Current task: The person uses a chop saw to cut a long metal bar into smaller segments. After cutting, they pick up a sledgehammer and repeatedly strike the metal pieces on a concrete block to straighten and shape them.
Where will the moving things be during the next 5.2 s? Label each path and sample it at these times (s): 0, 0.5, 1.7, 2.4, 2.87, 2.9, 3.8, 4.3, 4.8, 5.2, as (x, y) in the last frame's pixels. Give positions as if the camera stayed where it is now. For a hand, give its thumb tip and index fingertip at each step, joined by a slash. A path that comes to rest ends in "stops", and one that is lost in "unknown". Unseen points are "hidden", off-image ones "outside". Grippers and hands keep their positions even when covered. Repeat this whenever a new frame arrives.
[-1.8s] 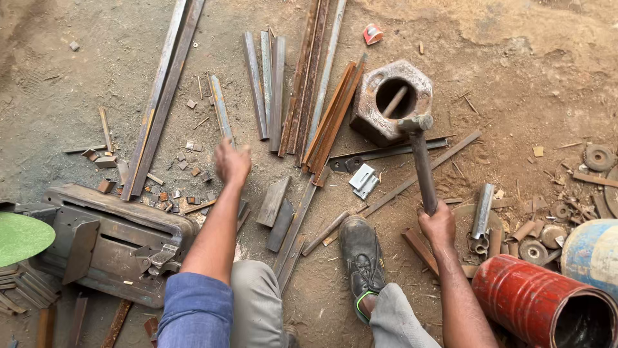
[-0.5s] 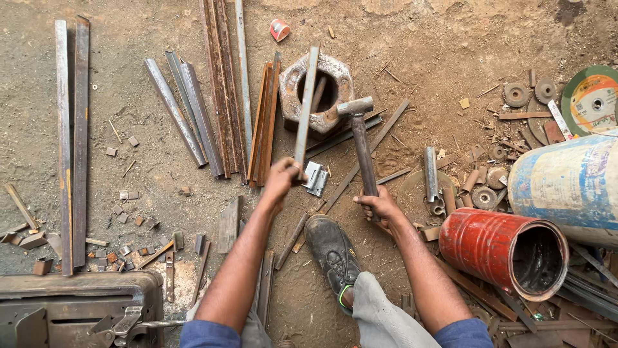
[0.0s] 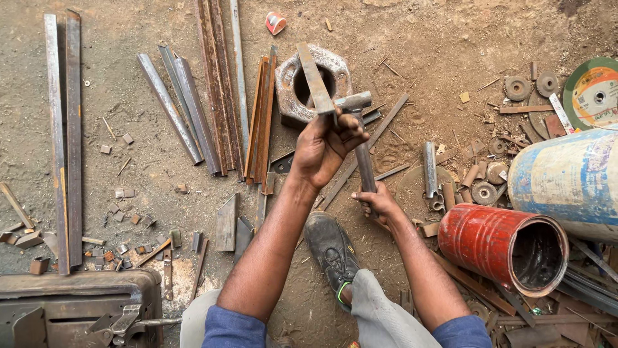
sledgehammer with steel handle: (361, 145) (361, 148) (376, 62) (373, 133) (367, 134) (367, 135) (374, 178) stops
short grey angle iron piece: (315, 81) (317, 77) (316, 96) (304, 108) (212, 115) (206, 112) stops
left hand: (322, 111)/(338, 114) (327, 105)/(343, 110) (308, 133)/(295, 141) (295, 147)/(284, 155) (227, 170)/(203, 159) (224, 177)/(199, 164) outside unknown
right hand: (352, 195)/(360, 192) (353, 195)/(362, 194) (372, 133)/(384, 129) (392, 181)/(397, 172) (377, 185)/(385, 182) (374, 184)/(382, 183) (393, 232)/(416, 196) (379, 215)/(393, 185) (381, 205)/(395, 180) (427, 206)/(447, 181)

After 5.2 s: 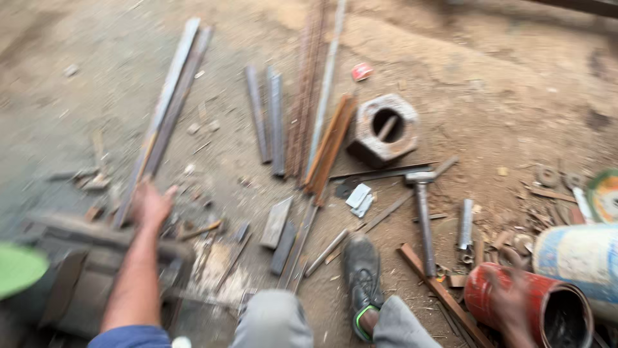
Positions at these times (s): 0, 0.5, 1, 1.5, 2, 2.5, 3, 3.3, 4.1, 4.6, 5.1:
sledgehammer with steel handle: (424, 215) (433, 211) (428, 205) (423, 216) (424, 234) (418, 228) outside (555, 123) (426, 147) (420, 183) (414, 164)
long angle iron with yellow mark: (157, 121) (186, 102) (202, 110) (372, 127) (460, 122) (439, 132) (405, 117) (408, 120) (379, 172) (418, 145) (473, 134)
left hand: (177, 186)/(144, 173) (173, 185)/(150, 178) (208, 178)/(196, 176) (347, 179)/(343, 182) (463, 160)/(480, 152) (431, 154)/(447, 147) (353, 184)/(348, 155) (357, 180)/(348, 170) (324, 249)/(310, 229) (408, 181)/(428, 194) (478, 162)/(508, 178)
right hand: (463, 257)/(483, 241) (427, 254)/(445, 234) (427, 246)/(432, 237) (416, 241)/(414, 239) (420, 248)/(411, 242) (414, 234)/(403, 240) outside/(577, 193) (514, 163)/(498, 143) (430, 176)/(429, 182) (424, 213)/(427, 219) (423, 217)/(427, 212)

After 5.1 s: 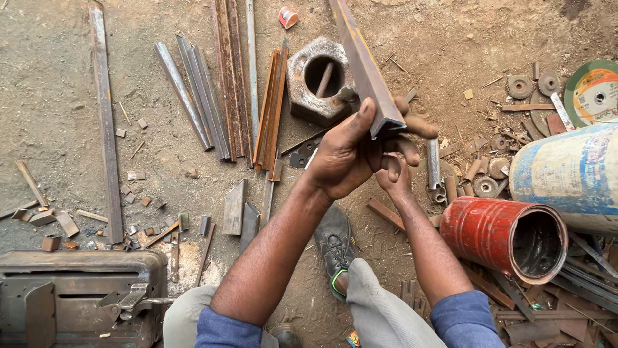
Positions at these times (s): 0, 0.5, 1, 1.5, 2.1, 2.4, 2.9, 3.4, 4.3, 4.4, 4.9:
sledgehammer with steel handle: (355, 104) (404, 95) (514, 76) (366, 111) (368, 120) (377, 97) (359, 20) (367, 99) (368, 79) (367, 78) (363, 81)
long angle iron with yellow mark: (365, 63) (360, 64) (316, 107) (310, 107) (293, 81) (296, 145) (298, 166) (311, 110) (336, 43) stops
left hand: (361, 101)/(406, 109) (338, 100)/(380, 114) (319, 169)/(309, 165) (315, 173)/(304, 177) (302, 130)/(298, 148) (295, 201)/(293, 216) (293, 222)/(293, 231) (318, 166)/(299, 150) (337, 77)/(393, 88) (337, 77)/(391, 90) (335, 65)/(381, 103)
right hand: (376, 159)/(381, 152) (376, 156)/(371, 164) (435, 139)/(421, 125) (375, 148)/(382, 155) (374, 154)/(381, 162) (389, 139)/(379, 149) (370, 74)/(374, 79) (371, 141)/(383, 141) (371, 148)/(375, 144) (370, 148)/(378, 143) (364, 148)/(373, 152)

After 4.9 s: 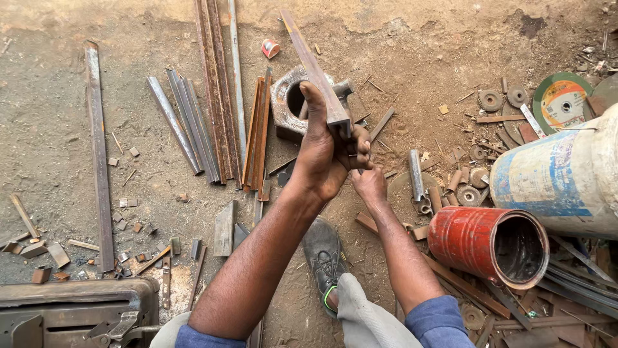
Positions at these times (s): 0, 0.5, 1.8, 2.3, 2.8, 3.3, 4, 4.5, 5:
sledgehammer with steel handle: (346, 104) (348, 124) (408, 155) (406, 155) (406, 157) (405, 157) (404, 159) (404, 158) (390, 168)
long angle iron with yellow mark: (313, 70) (318, 134) (374, 120) stops
long dark angle iron: (99, 157) (99, 157) (99, 157) (90, 158) (106, 146) (192, 136) (309, 76) (305, 72) (293, 118)
left hand: (304, 94)/(353, 125) (313, 181)/(317, 192) (225, 183)/(197, 172) (123, 249)/(86, 251) (128, 236)/(116, 238) (227, 200)/(223, 193) (323, 116)/(359, 101) (312, 101)/(361, 110) (309, 133)/(305, 138)
right hand: (352, 167)/(361, 170) (351, 166)/(368, 164) (400, 191)/(416, 191) (406, 193)/(423, 185) (407, 195)/(424, 189) (402, 193)/(420, 188) (401, 194)/(418, 188) (400, 194)/(418, 188) (386, 199)/(386, 203)

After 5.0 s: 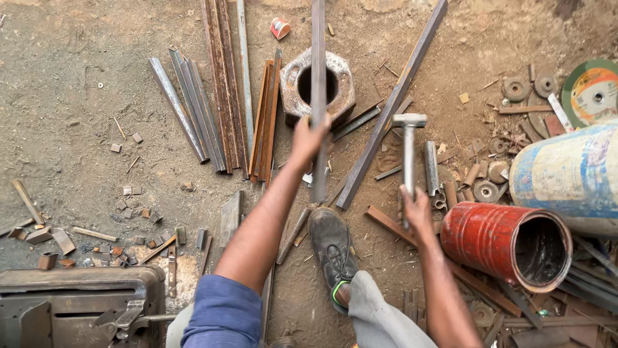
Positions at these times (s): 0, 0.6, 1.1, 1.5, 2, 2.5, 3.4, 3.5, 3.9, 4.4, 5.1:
sledgehammer with steel handle: (408, 155) (562, 176) (369, 107) (397, 149) outside (330, 54) (451, 53) (360, 61) (432, 69) (348, 42) (358, 105)
long dark angle iron: (319, 97) (320, 141) (317, 186) (284, 205) (277, 211) (278, 205) (280, 206) (276, 208) (276, 203) (273, 207) (280, 207)
left hand: (329, 114)/(322, 119) (318, 154)/(317, 165) (311, 195)/(312, 203) (280, 236)/(279, 232) (276, 244)/(272, 240) (276, 243)/(268, 238) (272, 243)/(265, 237) (271, 244)/(264, 239) (271, 242)/(262, 238) (269, 241)/(262, 237) (276, 232)/(277, 241)
right hand: (403, 186)/(402, 190) (495, 203)/(495, 154) (372, 162)/(377, 154) (397, 213)/(388, 197) (569, 257)/(546, 168) (355, 136)/(353, 144) (395, 144)/(390, 121) (362, 151)/(358, 143) (387, 176)/(383, 152) (353, 130)/(352, 128) (367, 151)/(372, 151)

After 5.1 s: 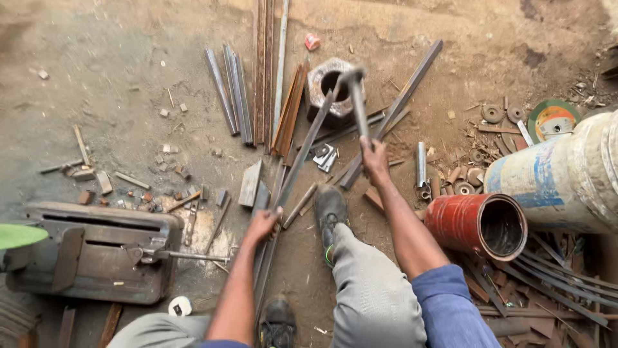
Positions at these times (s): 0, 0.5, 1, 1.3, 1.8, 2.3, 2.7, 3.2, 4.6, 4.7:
sledgehammer with steel handle: (358, 104) (357, 94) (362, 143) (363, 163) (412, 91) (377, 119) (448, 72) (399, 116) (411, 77) (379, 94)
long dark angle iron: (291, 179) (263, 196) (273, 193) (274, 194) (288, 199) (287, 198) (287, 199) (290, 193) (284, 187) (284, 190)
left hand: (281, 211)/(281, 222) (251, 214)/(252, 213) (270, 222)/(259, 213) (264, 214)/(267, 234) (275, 219)/(269, 229) (274, 216)/(271, 231) (275, 216)/(270, 227) (275, 214)/(272, 231) (274, 210)/(268, 226) (274, 210)/(269, 223)
right hand: (363, 138)/(367, 143) (369, 133)/(375, 136) (366, 176)/(375, 177) (370, 190)/(372, 194) (409, 153)/(401, 153) (375, 154)/(377, 149) (419, 139)/(414, 132) (393, 157)/(385, 156) (390, 137)/(388, 134) (373, 143)/(376, 141)

